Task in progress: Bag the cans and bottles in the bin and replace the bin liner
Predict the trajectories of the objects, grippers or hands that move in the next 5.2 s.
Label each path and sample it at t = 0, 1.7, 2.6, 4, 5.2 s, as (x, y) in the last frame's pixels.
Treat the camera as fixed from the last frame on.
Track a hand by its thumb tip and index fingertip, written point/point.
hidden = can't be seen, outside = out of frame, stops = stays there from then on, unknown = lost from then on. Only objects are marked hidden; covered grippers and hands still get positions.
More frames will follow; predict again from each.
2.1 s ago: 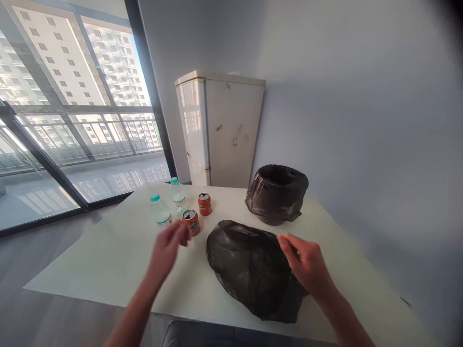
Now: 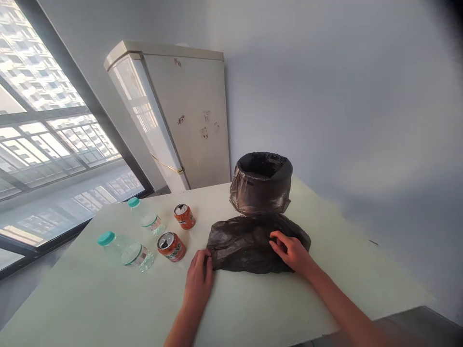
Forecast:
loose black trash bag: (253, 245) (245, 296) (256, 298) (288, 345) outside
left hand: (209, 259)/(211, 261) (188, 286)/(191, 276) (185, 298)/(181, 281) (270, 330)/(280, 339) unknown
right hand: (271, 242)/(270, 242) (314, 293)/(309, 269) (318, 269)/(311, 270) outside outside

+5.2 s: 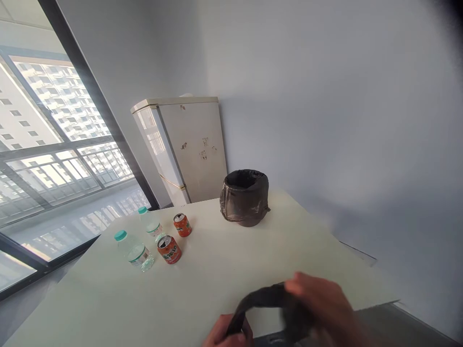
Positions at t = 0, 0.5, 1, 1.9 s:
loose black trash bag: (264, 299) (251, 304) (261, 303) (261, 293)
right hand: (296, 288)/(292, 298) (276, 296)/(265, 299) (298, 302)/(279, 245) (248, 279)/(243, 285)

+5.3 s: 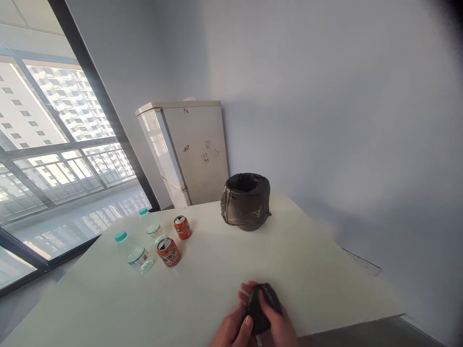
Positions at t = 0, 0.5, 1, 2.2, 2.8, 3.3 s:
loose black trash bag: (261, 307) (310, 278) (311, 277) (309, 271) stops
small gray waste bin: (247, 202) (247, 202) (247, 202) (238, 221) (221, 242) (221, 242)
black bin liner: (247, 200) (247, 200) (247, 200) (236, 210) (221, 239) (221, 239)
clear bottle with teal cap: (134, 253) (134, 253) (134, 253) (134, 253) (134, 253) (70, 232)
left hand: (247, 311)/(252, 315) (205, 284)/(209, 289) (206, 284)/(209, 289) (207, 287)/(210, 294) (138, 251)/(112, 255) (94, 225)/(70, 224)
right hand: (266, 287)/(250, 283) (317, 279)/(304, 261) (296, 284)/(290, 264) (224, 213)/(228, 217) (259, 208)/(258, 213) (243, 221)/(247, 225)

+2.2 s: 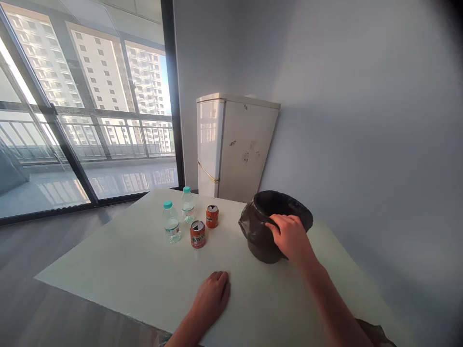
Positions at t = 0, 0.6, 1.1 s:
small gray waste bin: (273, 231) (250, 245) (250, 245)
black bin liner: (273, 220) (250, 243) (250, 243)
clear bottle with teal cap: (171, 223) (171, 223) (158, 188)
left hand: (226, 282)/(227, 289) (179, 222)/(159, 217) (175, 189)/(157, 182)
right hand: (268, 219)/(269, 224) (302, 228)/(298, 233) (276, 233)/(278, 239)

